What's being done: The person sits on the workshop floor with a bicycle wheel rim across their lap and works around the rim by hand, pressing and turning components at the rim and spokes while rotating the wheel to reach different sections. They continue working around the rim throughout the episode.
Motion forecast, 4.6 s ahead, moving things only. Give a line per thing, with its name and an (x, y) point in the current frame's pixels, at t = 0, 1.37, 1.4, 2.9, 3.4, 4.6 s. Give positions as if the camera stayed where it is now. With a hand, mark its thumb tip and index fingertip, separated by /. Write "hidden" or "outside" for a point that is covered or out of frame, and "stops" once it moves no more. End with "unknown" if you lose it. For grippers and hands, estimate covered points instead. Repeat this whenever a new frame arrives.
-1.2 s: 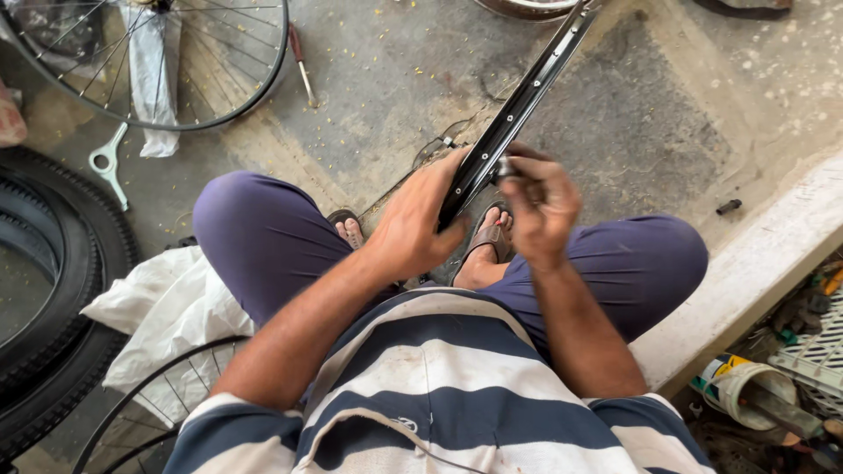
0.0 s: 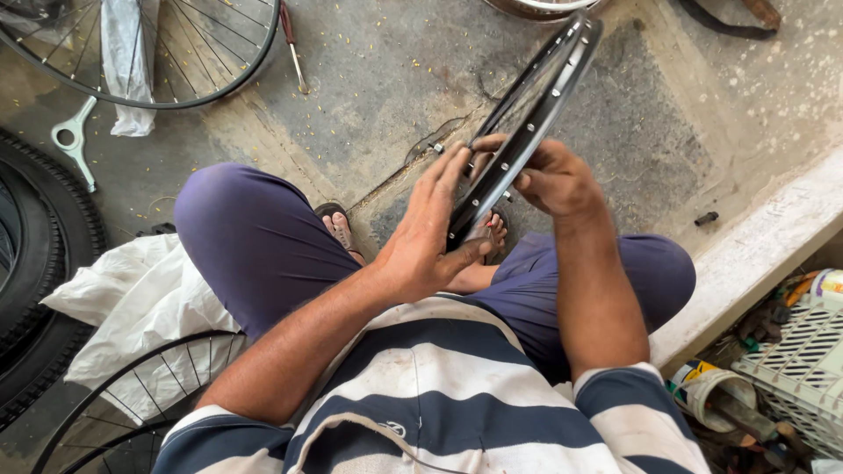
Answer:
right hand: (508, 187)/(486, 153) (511, 172)/(515, 142) (516, 173)/(517, 136) (479, 157)/(508, 158) (497, 167)/(504, 160) (474, 192)/(488, 168)

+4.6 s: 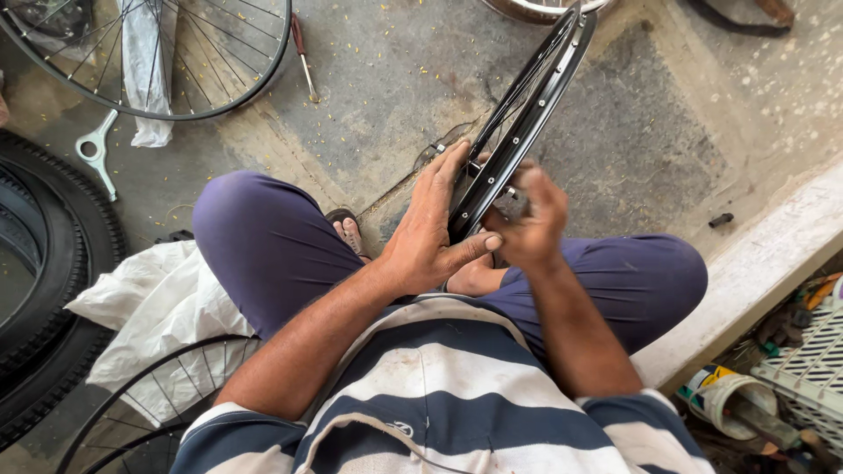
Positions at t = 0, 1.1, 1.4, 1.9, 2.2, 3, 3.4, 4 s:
left hand: (497, 244)/(459, 143) (487, 228)/(452, 128) (489, 233)/(452, 135) (492, 242)/(457, 142) stops
right hand: (481, 197)/(494, 173) (472, 186)/(461, 153) (482, 180)/(493, 158) (488, 187)/(502, 152) (462, 194)/(453, 163) (485, 172)/(515, 170) (495, 183)/(492, 169) (489, 182)/(501, 167)

